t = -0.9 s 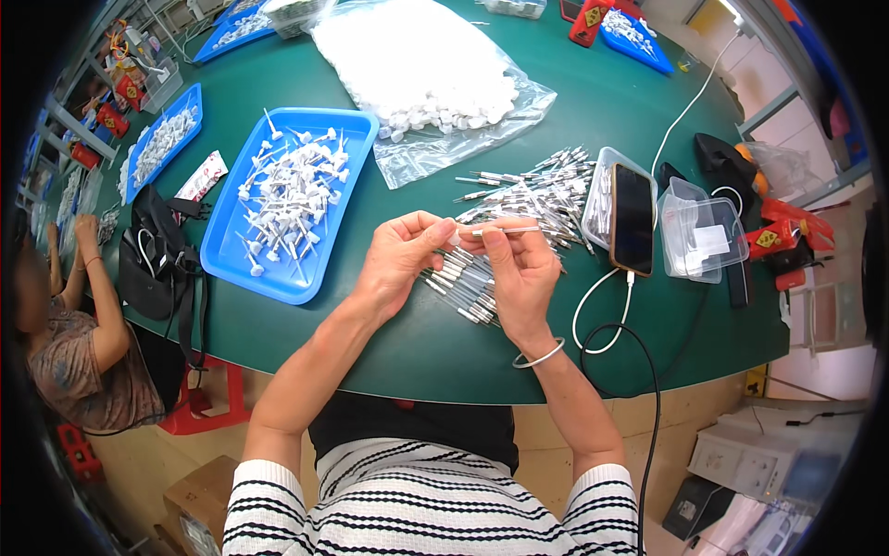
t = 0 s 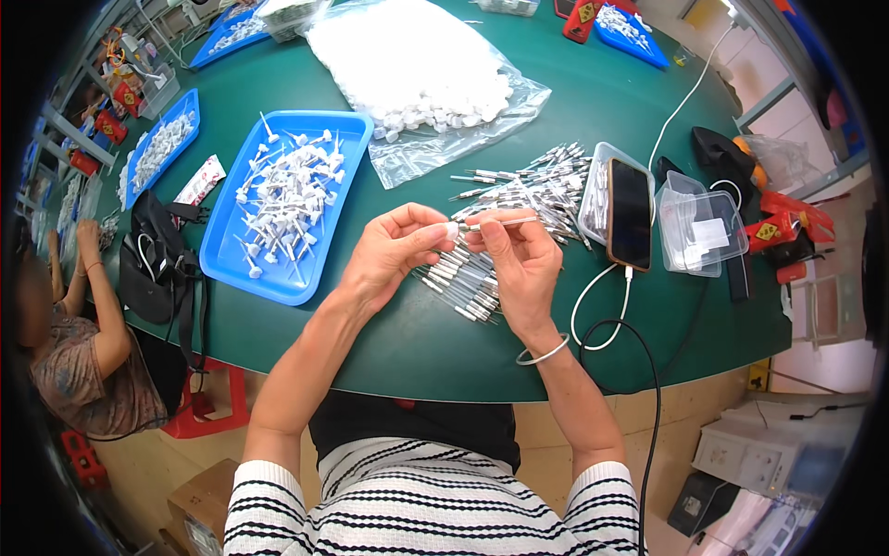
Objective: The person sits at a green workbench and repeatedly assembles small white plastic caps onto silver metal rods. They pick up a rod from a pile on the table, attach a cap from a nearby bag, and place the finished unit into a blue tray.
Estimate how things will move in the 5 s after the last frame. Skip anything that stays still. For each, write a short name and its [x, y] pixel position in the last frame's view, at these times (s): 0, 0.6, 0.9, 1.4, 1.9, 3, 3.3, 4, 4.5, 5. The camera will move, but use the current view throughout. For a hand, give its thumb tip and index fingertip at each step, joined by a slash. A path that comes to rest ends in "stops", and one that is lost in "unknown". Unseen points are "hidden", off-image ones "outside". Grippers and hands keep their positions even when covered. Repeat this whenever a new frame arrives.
silver metal rod: [497, 224] [495, 227] [496, 228] [494, 231] [487, 231] [481, 233] [480, 235] [476, 241] stops
left hand: [440, 227]/[447, 221] [439, 227]/[457, 221] [440, 227]/[456, 223] [441, 229]/[456, 225] [439, 230]/[455, 230] [441, 231]/[454, 233] [442, 231]/[454, 225] [440, 236]/[448, 214] [441, 237]/[445, 224] [444, 246]/[443, 229]
right hand: [487, 224]/[485, 222] [480, 230]/[486, 228] [478, 231]/[483, 228] [476, 233]/[484, 231] [469, 237]/[480, 234] [463, 241]/[477, 238] [463, 240]/[470, 238] [467, 243]/[471, 243] [466, 245]/[465, 248] [463, 246]/[461, 247]

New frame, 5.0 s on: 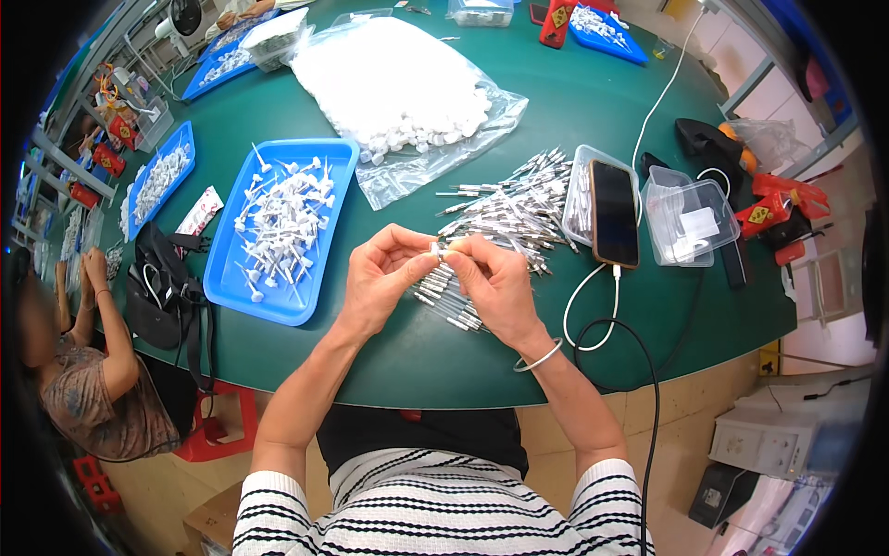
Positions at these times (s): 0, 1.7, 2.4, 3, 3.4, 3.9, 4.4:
small white plastic cap: [438, 249] [443, 247] [434, 258] [445, 255] [444, 249] [449, 246] [374, 224]
left hand: [432, 260]/[430, 244] [428, 255]/[427, 250] [423, 251]/[423, 252] [424, 246]/[430, 255] [427, 247]/[426, 254] [429, 246]/[439, 259] [363, 224]/[367, 236]
right hand: [450, 258]/[449, 259] [449, 260]/[448, 245] [447, 264]/[446, 251] [450, 266]/[451, 249] [454, 259]/[455, 245] [454, 258]/[458, 242] [483, 221]/[480, 206]

